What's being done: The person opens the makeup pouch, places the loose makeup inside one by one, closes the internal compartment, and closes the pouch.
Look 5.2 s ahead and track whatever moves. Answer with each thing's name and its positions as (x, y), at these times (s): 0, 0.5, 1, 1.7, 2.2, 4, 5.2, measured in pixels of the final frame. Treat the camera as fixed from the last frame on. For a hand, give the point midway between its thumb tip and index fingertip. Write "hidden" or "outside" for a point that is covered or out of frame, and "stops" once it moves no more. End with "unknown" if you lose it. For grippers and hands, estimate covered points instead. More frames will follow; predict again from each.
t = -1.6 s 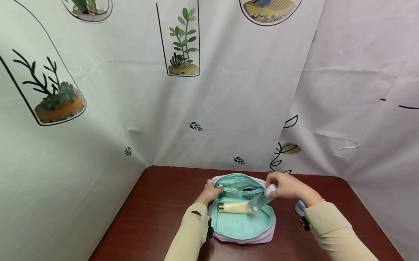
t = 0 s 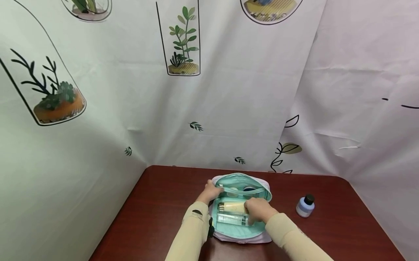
small blue bottle with black cap: (305, 206) (305, 206) (304, 206) (288, 208) (241, 212) (243, 233) (243, 233)
right hand: (247, 223) (267, 206) (306, 205) (285, 199) (252, 213) (267, 191) (264, 195)

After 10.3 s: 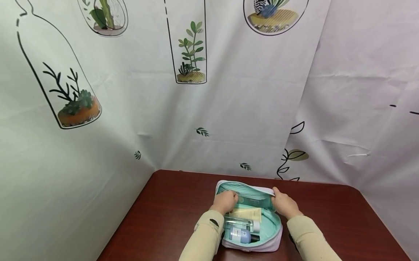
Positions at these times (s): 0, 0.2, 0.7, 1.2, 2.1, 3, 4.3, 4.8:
left hand: (235, 202) (233, 202) (226, 201) (219, 200) (212, 198) (214, 192) (221, 208) (245, 211)
right hand: (272, 197) (272, 197) (272, 198) (272, 198) (272, 197) (273, 197) (279, 217) (281, 210)

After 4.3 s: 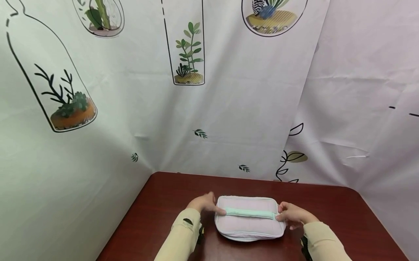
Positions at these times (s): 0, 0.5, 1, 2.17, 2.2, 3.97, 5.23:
left hand: (220, 211) (244, 214) (244, 215) (244, 215) (244, 215) (243, 214) (237, 212)
right hand: (278, 220) (280, 213) (270, 205) (268, 203) (268, 203) (287, 228) unknown

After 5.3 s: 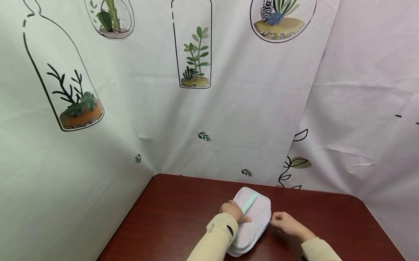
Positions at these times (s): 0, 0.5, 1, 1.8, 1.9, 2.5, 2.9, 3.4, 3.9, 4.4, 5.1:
lilac makeup pouch with mint lining and handle: (247, 221) (244, 223) (243, 223) (246, 221) (246, 220) (245, 217) (242, 215) (240, 216) (240, 216) stops
left hand: (239, 215) (234, 213) (238, 221) (248, 225) (249, 225) (248, 223) (248, 221) (246, 218) (241, 215) stops
right hand: (273, 228) (264, 229) (267, 221) (268, 220) (268, 221) (274, 225) (275, 228) stops

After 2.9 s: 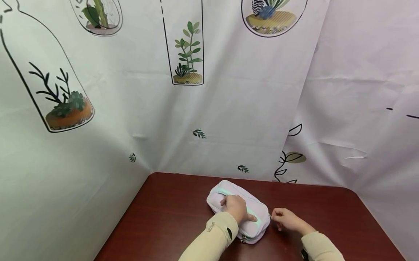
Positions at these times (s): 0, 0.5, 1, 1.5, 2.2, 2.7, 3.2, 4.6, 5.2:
left hand: (244, 217) (242, 214) (238, 212) (237, 212) (237, 211) (239, 212) (235, 194) (222, 201) (216, 195)
right hand: (271, 223) (271, 221) (271, 223) (272, 221) (271, 223) (270, 224) (261, 232) (269, 224) (267, 235)

